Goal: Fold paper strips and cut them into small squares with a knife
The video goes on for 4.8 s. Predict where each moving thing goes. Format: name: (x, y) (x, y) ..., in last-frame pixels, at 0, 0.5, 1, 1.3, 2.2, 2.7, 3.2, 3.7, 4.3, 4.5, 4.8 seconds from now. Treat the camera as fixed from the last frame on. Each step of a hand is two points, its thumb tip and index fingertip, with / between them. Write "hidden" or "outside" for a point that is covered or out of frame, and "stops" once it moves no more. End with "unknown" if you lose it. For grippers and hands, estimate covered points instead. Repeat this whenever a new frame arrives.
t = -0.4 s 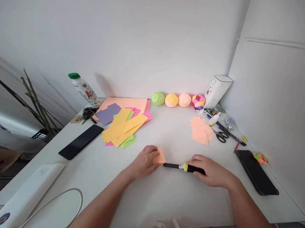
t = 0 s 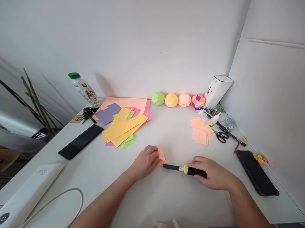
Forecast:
black and lime utility knife: (186, 170) (184, 175) (185, 173) (184, 175) (181, 173) (180, 170) (176, 163) (174, 160) (184, 154) (189, 162) (188, 166)
left hand: (158, 158)/(157, 162) (158, 158)/(157, 163) (161, 163)/(162, 159) (168, 176)/(166, 157) unknown
right hand: (199, 176)/(185, 167) (196, 182)/(184, 173) (195, 181)/(186, 175) (194, 184)/(185, 177) (191, 182)/(182, 172) (188, 177)/(180, 167) (183, 171)/(178, 160) (180, 167)/(176, 158) (191, 159)/(183, 151) (199, 165)/(186, 158) (198, 168)/(185, 163)

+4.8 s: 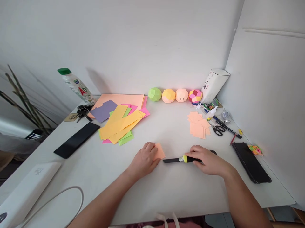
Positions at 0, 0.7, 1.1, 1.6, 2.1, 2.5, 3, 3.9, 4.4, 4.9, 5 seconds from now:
black and lime utility knife: (186, 159) (186, 159) (184, 157) (184, 156) (184, 156) (184, 156) (185, 157) (191, 156) (192, 157) stops
left hand: (159, 157)/(157, 157) (153, 150)/(155, 152) (158, 157)/(157, 156) (159, 156)/(155, 158) (158, 156)/(156, 157) (158, 156)/(156, 158) (154, 152)/(154, 158) (155, 165)/(160, 159) (153, 164)/(159, 161) (163, 162)/(159, 160) (163, 161)/(159, 160)
right hand: (196, 161)/(183, 156) (196, 160)/(183, 156) (193, 160)/(182, 155) (192, 159)/(181, 154) (193, 160)/(181, 154) (193, 160)/(182, 154) (194, 160)/(182, 155) (201, 160)/(189, 154) (201, 160)/(189, 154) stops

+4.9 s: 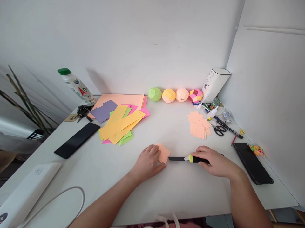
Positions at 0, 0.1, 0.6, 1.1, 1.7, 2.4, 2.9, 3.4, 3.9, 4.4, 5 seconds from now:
black and lime utility knife: (192, 159) (193, 158) (188, 159) (189, 160) (188, 159) (187, 159) (185, 159) (185, 158) (183, 156) (182, 155) (179, 154)
left hand: (163, 162)/(159, 161) (163, 161)/(159, 160) (162, 158)/(158, 160) (151, 153)/(156, 156) (156, 154)/(161, 148) (157, 156)/(158, 159) (151, 159)/(158, 159) (152, 161)/(160, 158) (151, 161)/(158, 160) stops
right hand: (202, 162)/(189, 156) (203, 162)/(190, 156) (197, 162)/(185, 156) (200, 164)/(186, 157) (198, 163)/(185, 156) (196, 164)/(185, 156) (194, 164)/(184, 157) (194, 162)/(183, 156) (192, 161)/(182, 155) (190, 160)/(182, 153) (187, 158)/(179, 151)

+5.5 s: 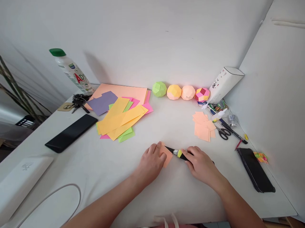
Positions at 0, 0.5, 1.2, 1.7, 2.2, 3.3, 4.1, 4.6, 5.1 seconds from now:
black and lime utility knife: (181, 155) (179, 153) (191, 150) (187, 152) (189, 154) (187, 153) (210, 144) stops
yellow paper strip: (121, 120) (121, 120) (121, 120) (121, 120) (121, 120) (121, 120) (121, 116) (121, 112) (115, 111)
left hand: (153, 160)/(158, 161) (156, 158)/(160, 162) (162, 161)/(161, 162) (162, 160)/(165, 155) unknown
right hand: (189, 160)/(180, 151) (186, 157)/(178, 149) (199, 153)/(189, 147) (198, 156)/(184, 150) (190, 165)/(180, 157) (191, 155)/(182, 149) (214, 148)/(209, 140) stops

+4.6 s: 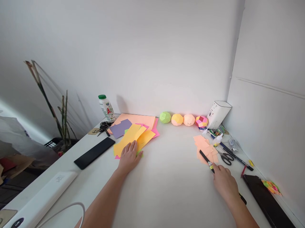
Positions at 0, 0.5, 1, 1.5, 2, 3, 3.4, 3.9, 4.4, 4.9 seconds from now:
black and lime utility knife: (213, 168) (213, 169) (212, 169) (212, 169) (219, 174) stops
yellow paper strip: (134, 136) (130, 135) (127, 136) (138, 134) (182, 171) (178, 182) (176, 183) (174, 182) (173, 179) (173, 178)
left hand: (141, 151)/(137, 142) (140, 149)/(134, 143) (140, 149)/(137, 149) (146, 154)/(147, 145) (174, 200)/(181, 203) (178, 212)/(187, 212) (177, 206)/(184, 209) (175, 204)/(176, 202) (174, 205)/(174, 196) (176, 207)/(175, 197)
right hand: (218, 174)/(212, 165) (217, 174)/(211, 165) (214, 173)/(211, 165) (212, 172)/(211, 164) (193, 181)/(191, 165) (188, 183)/(182, 175) (186, 184)/(180, 178) (185, 183)/(179, 176) stops

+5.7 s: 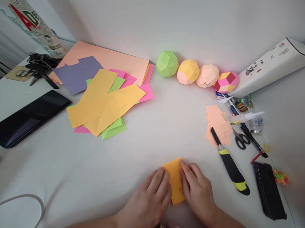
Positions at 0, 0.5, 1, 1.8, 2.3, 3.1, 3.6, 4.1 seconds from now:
left hand: (168, 198)/(170, 183) (167, 196)/(170, 182) (166, 194)/(169, 182) (167, 195)/(169, 182) (167, 195)/(170, 182) (169, 196)/(172, 182) (167, 191)/(170, 183) (169, 182)/(169, 182)

